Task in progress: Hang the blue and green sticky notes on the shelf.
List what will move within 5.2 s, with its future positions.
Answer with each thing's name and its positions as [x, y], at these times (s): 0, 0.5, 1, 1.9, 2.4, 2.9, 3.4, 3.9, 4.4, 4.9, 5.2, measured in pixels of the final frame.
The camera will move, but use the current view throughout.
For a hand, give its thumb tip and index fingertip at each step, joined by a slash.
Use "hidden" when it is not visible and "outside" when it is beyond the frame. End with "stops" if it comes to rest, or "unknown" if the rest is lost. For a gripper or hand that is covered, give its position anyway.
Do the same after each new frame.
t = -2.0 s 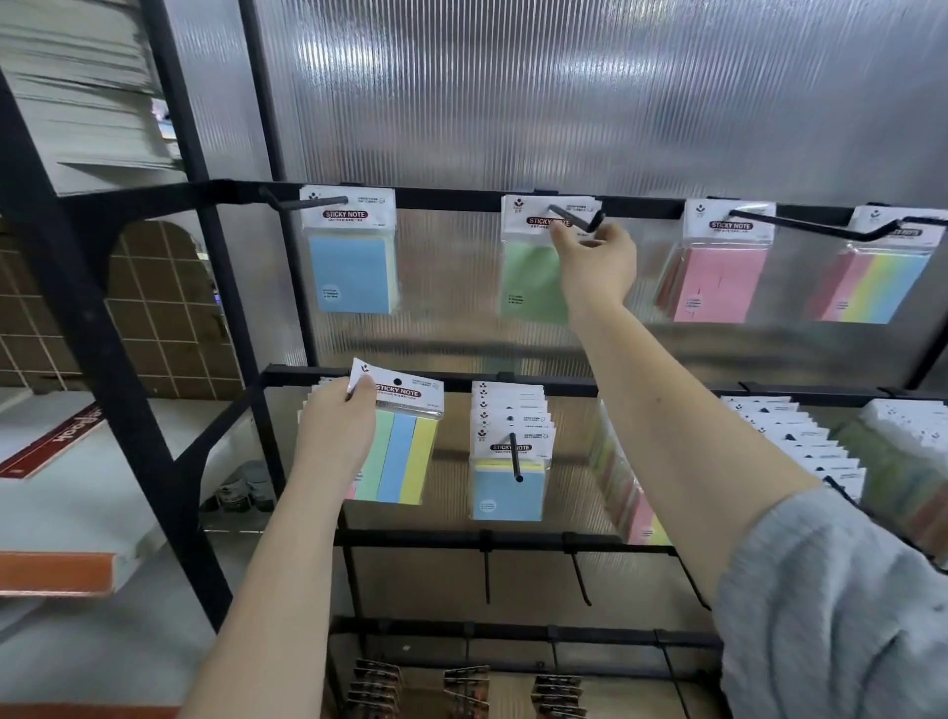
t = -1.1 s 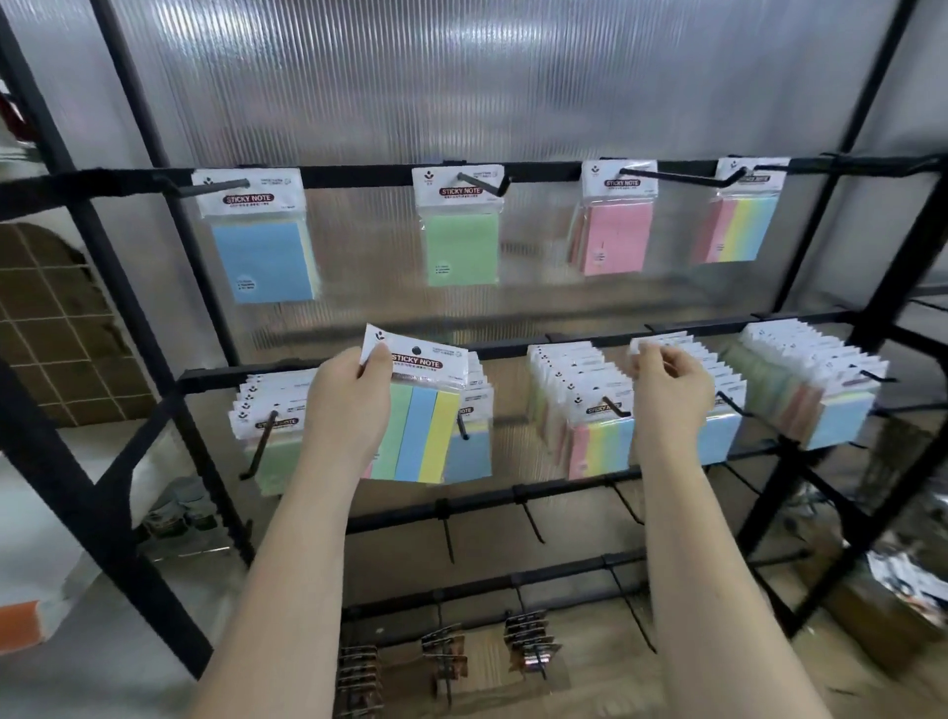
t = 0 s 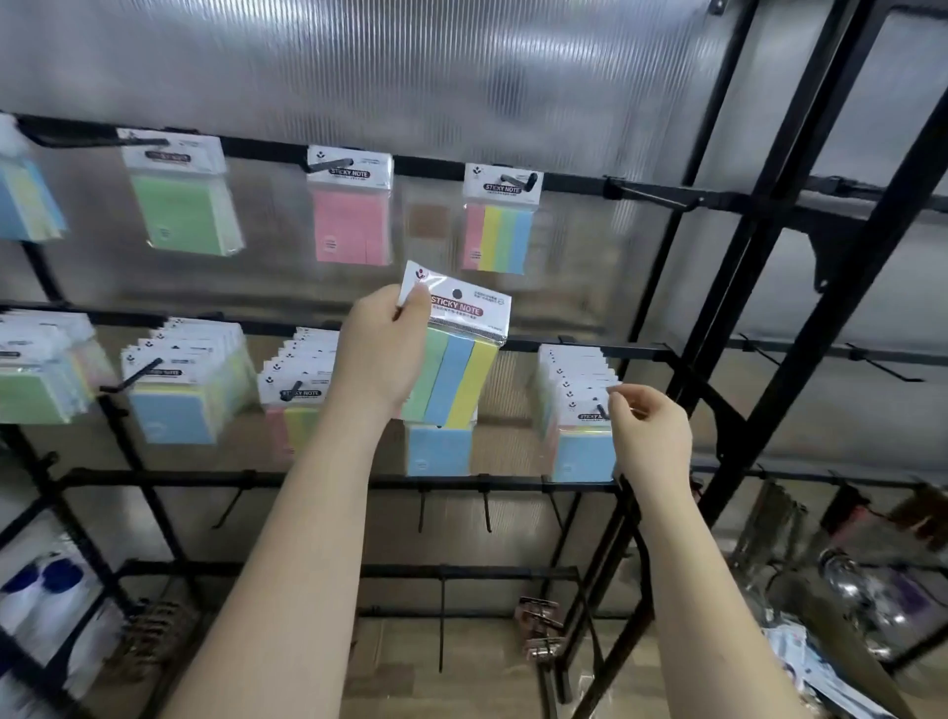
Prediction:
multicolored sticky note pack (pink, green, blue, yellow): [447, 348] [527, 250] [530, 233] [509, 230] [503, 222] stops
blue sticky note pack: [585, 442] [585, 442] [585, 442] [585, 442] [585, 442] [585, 442] [576, 452] [597, 471] [600, 452] [587, 437] [591, 434]
blue sticky note pack: [438, 448] [438, 448] [438, 448] [438, 448] [438, 448] [438, 448] [438, 448] [438, 448] [438, 448] [457, 440] [443, 460]
left hand: [416, 277]/[423, 320] [512, 186]/[487, 233] [518, 171]/[508, 210] [503, 178]/[493, 210] [500, 175]/[469, 197] [485, 196]/[442, 206] [453, 252]/[429, 281] [422, 356]/[428, 373] [409, 414]/[397, 410] [440, 427]/[445, 428] [417, 419]/[432, 440]
right hand: [620, 396]/[605, 391] [616, 412]/[617, 396] [618, 402]/[617, 393] [637, 404]/[627, 395] [630, 395]/[630, 390] [628, 405]/[635, 400] [602, 428]/[598, 441] [639, 431]/[618, 462] [649, 410]/[626, 439] [640, 397]/[612, 417] [646, 391]/[620, 419]

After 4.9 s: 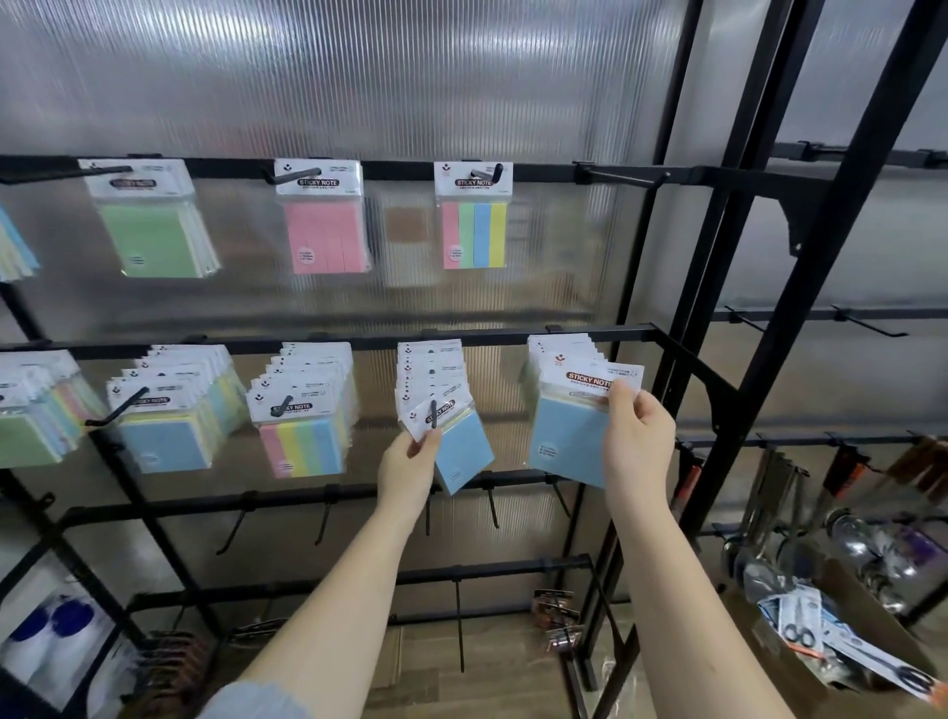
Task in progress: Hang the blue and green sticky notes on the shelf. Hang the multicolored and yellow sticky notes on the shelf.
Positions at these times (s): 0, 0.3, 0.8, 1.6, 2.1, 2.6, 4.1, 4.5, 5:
blue sticky note pack: [579, 422] [581, 419] [516, 417] [249, 434] [79, 443] [65, 414] [28, 386] outside outside
blue sticky note pack: [453, 439] [441, 460] [360, 481] [23, 490] outside outside outside outside hidden
left hand: [435, 428]/[439, 428] [410, 422]/[427, 441] [318, 432]/[332, 469] outside outside outside outside outside outside
right hand: [627, 377]/[601, 400] [631, 371]/[608, 401] [557, 358]/[557, 399] [284, 367]/[267, 396] [94, 370]/[89, 397] [84, 346]/[64, 371] [54, 321]/[36, 350] outside outside

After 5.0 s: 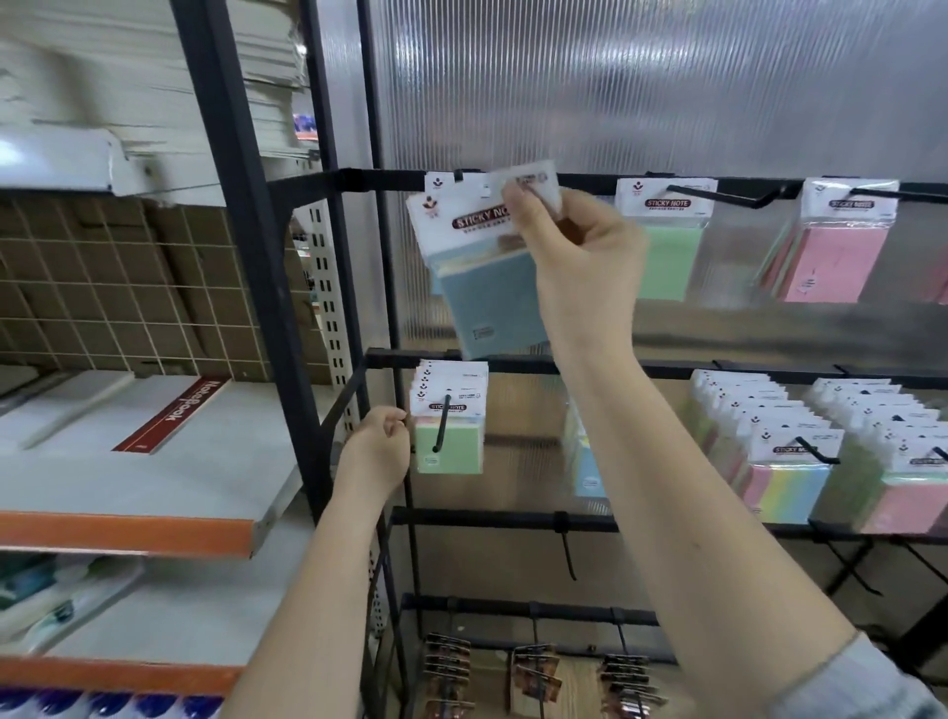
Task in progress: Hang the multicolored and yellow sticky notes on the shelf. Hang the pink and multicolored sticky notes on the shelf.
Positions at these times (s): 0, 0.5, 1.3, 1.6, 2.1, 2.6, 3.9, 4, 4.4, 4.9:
blue sticky note pack: [492, 262] [460, 251] [463, 240] stops
blue sticky note pack: [588, 463] [588, 463] [588, 463] [588, 463] [588, 463] [588, 463] [664, 486] [661, 487] [665, 487] [657, 487]
green sticky note pack: [447, 437] [447, 437] [447, 437] [447, 437] [447, 437] [447, 437] [455, 439] [457, 444] [457, 460] [436, 504]
left hand: [392, 419]/[400, 407] [384, 430]/[394, 415] [384, 405]/[398, 394] [384, 402]/[399, 392] [389, 400]/[402, 392] [411, 420]/[422, 413] [423, 429]/[405, 421] [431, 434]/[425, 433] [436, 430]/[435, 437] [404, 455]/[405, 490]
right hand: [507, 185]/[503, 202] [480, 166]/[477, 211] [477, 203]/[496, 220] [486, 197]/[513, 200] [664, 322]/[636, 349] [657, 447]/[659, 429] [727, 426]/[742, 481] [726, 425]/[740, 479] [730, 421]/[726, 467] [718, 419]/[712, 465]

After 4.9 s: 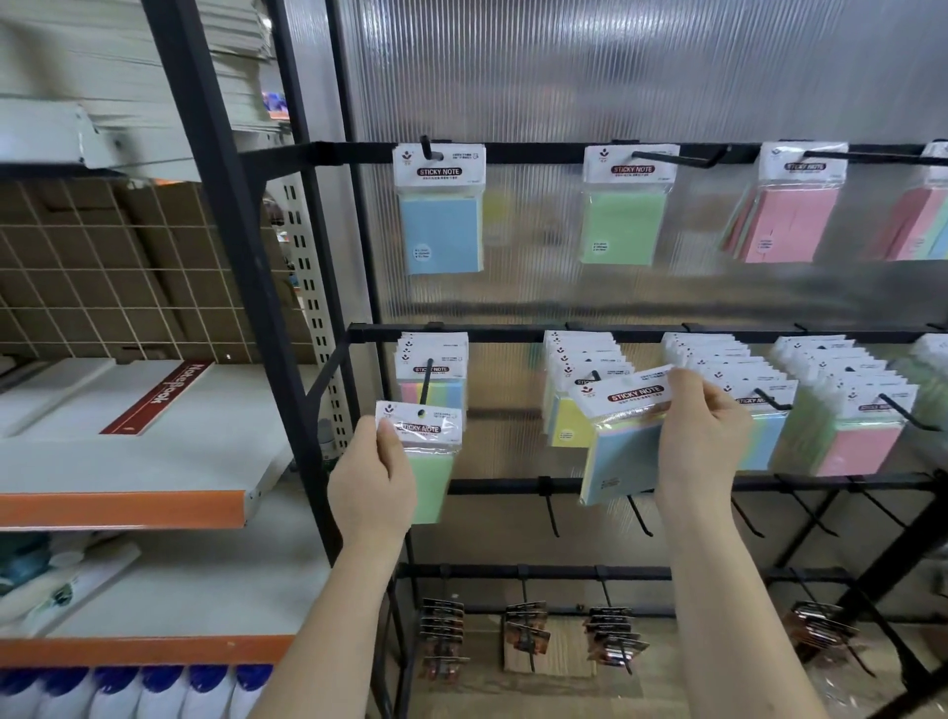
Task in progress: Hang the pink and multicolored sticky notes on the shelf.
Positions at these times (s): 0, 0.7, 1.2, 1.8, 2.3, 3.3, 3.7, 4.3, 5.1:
blue sticky note pack: [625, 437] [729, 430] [797, 419] [782, 404] [773, 398] [612, 336] [479, 221] [438, 215] [438, 213]
green sticky note pack: [419, 461] [572, 336] [706, 221] [683, 228] [639, 209] [628, 207] stops
left hand: [387, 418]/[390, 452] [542, 283]/[543, 326] [709, 151]/[689, 189] [677, 163]/[655, 201] [627, 167]/[605, 184] [424, 333]/[434, 339] [396, 386]/[405, 389] [391, 394]/[398, 390] [387, 384]/[392, 386]
right hand: [677, 370]/[670, 410] [800, 361]/[761, 397] [872, 348]/[825, 397] [850, 331]/[830, 380] [838, 327]/[819, 377] [653, 268]/[629, 303] [496, 142]/[500, 186] [448, 130]/[454, 179] [458, 155]/[477, 158]

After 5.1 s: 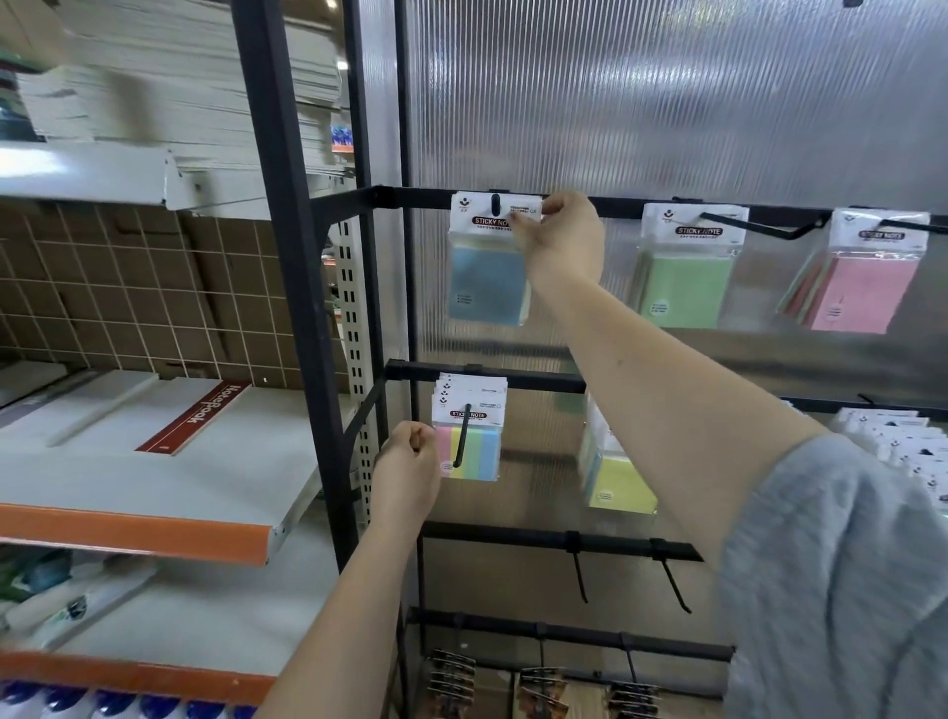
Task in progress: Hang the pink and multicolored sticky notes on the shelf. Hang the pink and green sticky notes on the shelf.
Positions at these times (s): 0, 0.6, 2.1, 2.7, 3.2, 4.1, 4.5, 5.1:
yellow sticky note pack: [624, 477] [624, 477] [669, 527] [675, 525] [679, 530] [676, 526] [876, 588] outside
multicolored sticky note pack (pink, yellow, green, blue): [467, 442] [467, 442] [467, 442] [475, 448] [467, 456] [465, 484] [598, 477] outside
left hand: [424, 429]/[429, 431] [423, 403]/[427, 396] [430, 420]/[430, 411] [448, 432]/[441, 428] [447, 416]/[459, 434] [451, 416]/[458, 454] [590, 391]/[581, 443] outside
right hand: [516, 206]/[535, 210] [696, 376]/[666, 395] [713, 480]/[720, 535] [735, 474]/[723, 534] [736, 477]/[712, 530] [735, 470]/[700, 504] outside/[914, 564] outside

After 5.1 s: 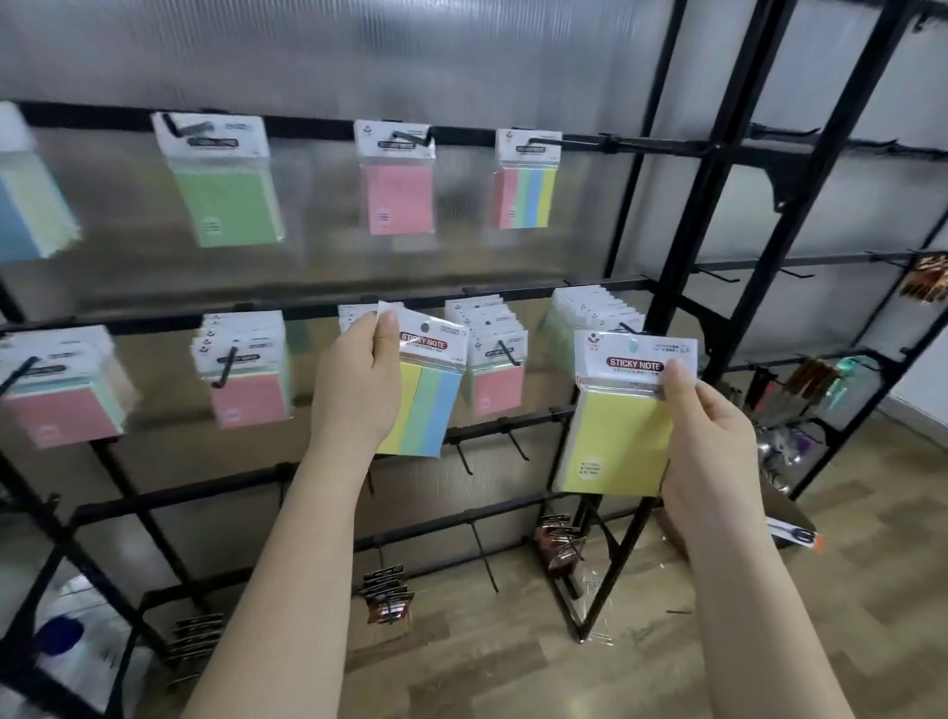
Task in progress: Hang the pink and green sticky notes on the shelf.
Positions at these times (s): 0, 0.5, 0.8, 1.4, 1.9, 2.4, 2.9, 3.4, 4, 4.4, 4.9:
yellow sticky note pack: [624, 417] [684, 332] [676, 299] [687, 293] [681, 293] [680, 274] [716, 214] [712, 192] [680, 195] [633, 185] [608, 182]
multicolored sticky note pack (pink, yellow, green, blue): [419, 384] [533, 286] [572, 231] [601, 183] [575, 193] [534, 180] stops
left hand: [386, 307]/[383, 360] [521, 219]/[505, 266] [579, 174]/[579, 175] [600, 126]/[592, 140] [571, 138]/[564, 158] [532, 153]/[513, 155] [515, 221]/[513, 227] [505, 300]/[506, 309] [496, 311]/[499, 318] [494, 299]/[494, 307] [490, 301]/[492, 306]
right hand: [669, 356]/[627, 381] [719, 290]/[687, 311] [707, 263]/[679, 278] [693, 256]/[677, 273] [683, 256]/[669, 269] [686, 236]/[666, 255] [727, 176]/[719, 201] [724, 146]/[714, 165] [691, 154]/[683, 175] [638, 148]/[638, 163] [626, 148]/[635, 152]

